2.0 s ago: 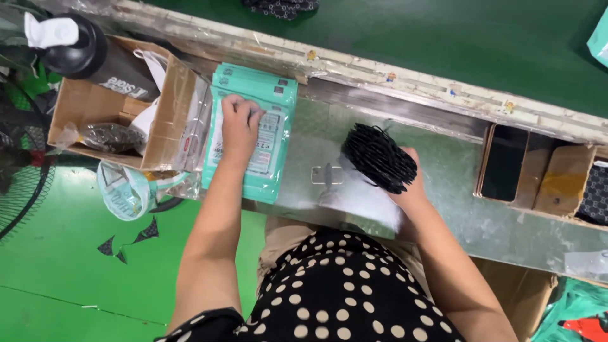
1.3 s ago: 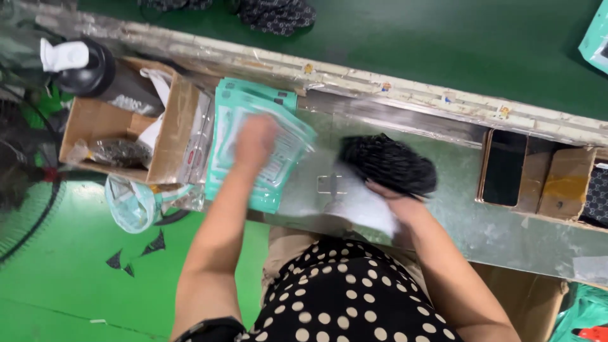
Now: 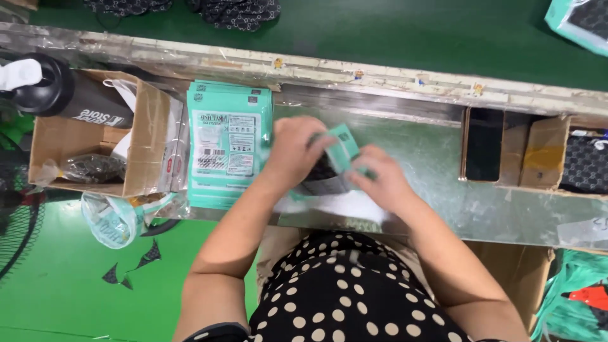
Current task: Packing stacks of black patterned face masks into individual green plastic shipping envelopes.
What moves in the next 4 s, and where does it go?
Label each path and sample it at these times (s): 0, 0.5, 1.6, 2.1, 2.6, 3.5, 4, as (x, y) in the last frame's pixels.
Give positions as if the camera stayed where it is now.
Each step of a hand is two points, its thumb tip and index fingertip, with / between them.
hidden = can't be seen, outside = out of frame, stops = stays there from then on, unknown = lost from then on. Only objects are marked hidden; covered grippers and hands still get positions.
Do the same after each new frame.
stack of black patterned masks: (323, 173) (334, 182) (569, 8) stops
green plastic envelope: (325, 166) (335, 179) (562, 22) stops
stack of black patterned masks: (237, 13) (237, 13) (370, 147) (354, 172) (365, 149) (361, 160) (325, 190)
green plastic envelope: (228, 144) (228, 144) (228, 144) (228, 144) (229, 147) (310, 182) (316, 189)
left hand: (327, 136)/(319, 133) (341, 155)/(337, 151) (341, 174)/(332, 101) (320, 163)/(333, 140) (228, 111)/(219, 102) (328, 150)/(319, 125) (351, 158)/(344, 154)
right hand: (350, 177)/(352, 169) (350, 164)/(358, 161) (372, 160)/(388, 126) (350, 175)/(355, 152) (355, 170)/(352, 154) (344, 185)/(345, 169) (334, 201)/(331, 195)

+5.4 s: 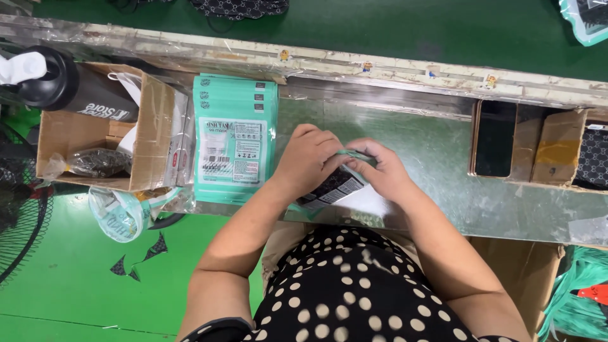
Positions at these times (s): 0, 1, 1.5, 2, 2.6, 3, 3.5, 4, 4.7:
stack of black patterned masks: (328, 185) (455, 62) outside stops
green plastic envelope: (331, 181) (464, 57) (580, 14) stops
stack of black patterned masks: (239, 9) (239, 9) (378, 45) (374, 134) (373, 140) (369, 150) (373, 153) (370, 153) (379, 130)
green plastic envelope: (234, 149) (234, 149) (234, 149) (234, 149) (231, 148) (231, 150) (235, 151) (236, 153) (293, 136)
left hand: (345, 159)/(341, 153) (298, 41)/(288, 8) (340, 55)/(338, 40) (356, 179)/(346, 109) (246, 101)/(238, 91) (242, 113)/(222, 99) (247, 118)/(235, 114) (246, 122)/(233, 117) (322, 166)/(327, 161)
right hand: (351, 162)/(348, 155) (456, 124)/(453, 115) (408, 121)/(459, 82) (353, 172)/(407, 116) (371, 152)/(369, 140) (371, 158)/(369, 142) (373, 164)/(368, 150) (373, 168)/(366, 152) (363, 144)/(367, 138)

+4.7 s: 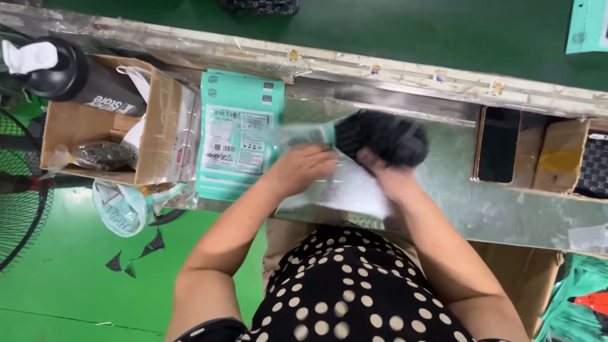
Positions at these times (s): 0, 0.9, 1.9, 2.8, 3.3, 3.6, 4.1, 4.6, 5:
stack of black patterned masks: (382, 138) (324, 177) (339, 172) (592, 12) hidden hidden hidden hidden hidden
green plastic envelope: (299, 139) (329, 173) (342, 171) (582, 18) hidden hidden hidden hidden hidden
stack of black patterned masks: (261, 7) (261, 7) (261, 7) (382, 145) (394, 143) (388, 137) (389, 141) (390, 141) (368, 163)
left hand: (325, 171)/(331, 166) (333, 134)/(327, 132) (336, 136)/(333, 130) (352, 161)/(357, 119) (365, 168)/(382, 154) (388, 215)/(420, 198) (404, 189)/(438, 180) (419, 199)/(474, 190) (338, 186)/(349, 117)
right hand: (366, 151)/(370, 146) (353, 178)/(349, 176) (379, 161)/(382, 162) (375, 159)/(376, 128) (375, 164)/(380, 152) (374, 160)/(378, 149) (373, 166)/(377, 152) (380, 164)/(386, 153) (369, 177)/(367, 157)

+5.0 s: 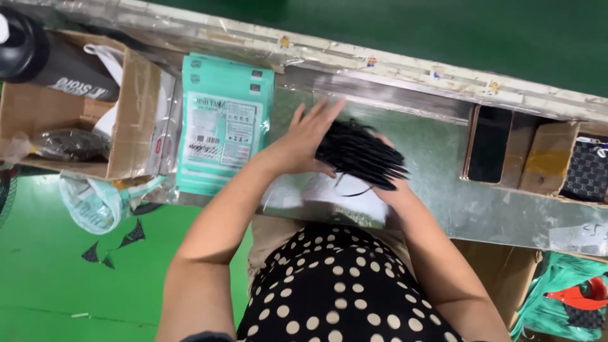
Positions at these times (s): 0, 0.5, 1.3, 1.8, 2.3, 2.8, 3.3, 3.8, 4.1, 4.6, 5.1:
stack of black patterned masks: (361, 155) (369, 149) (367, 128) (362, 144) (308, 176) (323, 185) (322, 174) (517, 35) (597, 8) hidden hidden
green plastic envelope: (224, 125) (224, 125) (279, 117) (282, 153) (305, 176) (334, 187) (351, 179) (560, 28) outside stops
stack of black patterned masks: outside outside outside outside outside outside outside outside outside (357, 151) (354, 145)
left hand: (329, 177)/(342, 104) (263, 108)/(265, 90) (304, 165)/(308, 160) (312, 132)/(297, 103) (348, 157)/(343, 150) (334, 160)/(333, 154) (327, 155)/(317, 146) (279, 3)/outside outside (331, 166)/(325, 110) (332, 171)/(327, 110)
right hand: (360, 166)/(359, 146) (357, 158)/(353, 147) (351, 145)/(353, 132) (336, 168)/(336, 151) (318, 180)/(320, 173) (335, 165)/(335, 159) (343, 169)/(351, 164) (428, 136)/(431, 119) (383, 161)/(381, 146) (356, 172)/(381, 125) (354, 169)/(379, 124)

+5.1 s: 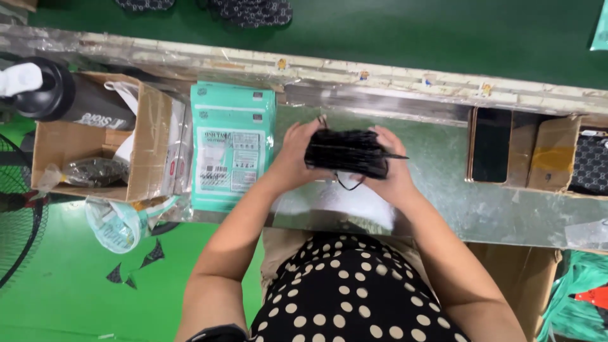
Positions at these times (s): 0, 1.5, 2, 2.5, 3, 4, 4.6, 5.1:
stack of black patterned masks: (348, 154) (361, 168) (363, 158) (353, 154) (356, 159) (322, 199) (333, 171) outside
green plastic envelope: (231, 158) (231, 158) (211, 170) (259, 148) (324, 182) (338, 194) (347, 170) outside
stack of black patterned masks: (249, 12) (249, 12) (249, 12) (249, 12) (249, 12) (249, 12) (249, 12) outside
left hand: (332, 181)/(323, 124) (279, 147)/(283, 136) (242, 130)/(231, 121) (291, 155)/(294, 144) (321, 153)/(316, 136) (336, 172)/(335, 166) (321, 142)/(315, 131) (243, 18)/(236, 4)
right hand: (354, 178)/(374, 134) (356, 181)/(350, 163) (362, 177)/(359, 159) (347, 178)/(347, 164) (338, 182)/(337, 168) (341, 179)/(340, 167) (371, 161)/(375, 161) (382, 159)/(381, 152)

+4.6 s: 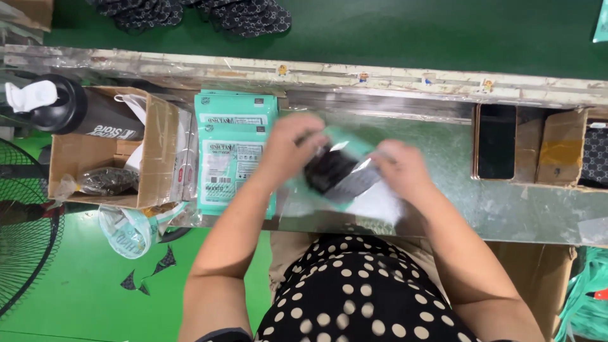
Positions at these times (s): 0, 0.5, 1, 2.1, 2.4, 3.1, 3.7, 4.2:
stack of black patterned masks: (337, 171) outside hidden hidden hidden hidden hidden hidden
green plastic envelope: (342, 167) outside outside hidden hidden hidden hidden hidden
stack of black patterned masks: (245, 17) outside (353, 154) (367, 159) (373, 145) (333, 169) (323, 199) (330, 192)
green plastic envelope: (231, 171) (231, 171) (231, 171) (233, 167) (285, 144) (309, 199) (320, 200) (332, 187)
left hand: (324, 142)/(317, 131) (245, 24)/(237, 10) (340, 179)/(330, 115) (257, 140)/(242, 140) (317, 177)/(319, 173) (317, 150)/(316, 150) (343, 171)/(338, 166) (335, 165)/(331, 161)
right hand: (375, 160)/(379, 159) (387, 157)/(385, 150) (357, 182)/(371, 135) (361, 177)/(364, 161) (360, 161)/(363, 150) (345, 193)/(340, 181) (351, 179)/(353, 162) (352, 180)/(357, 171)

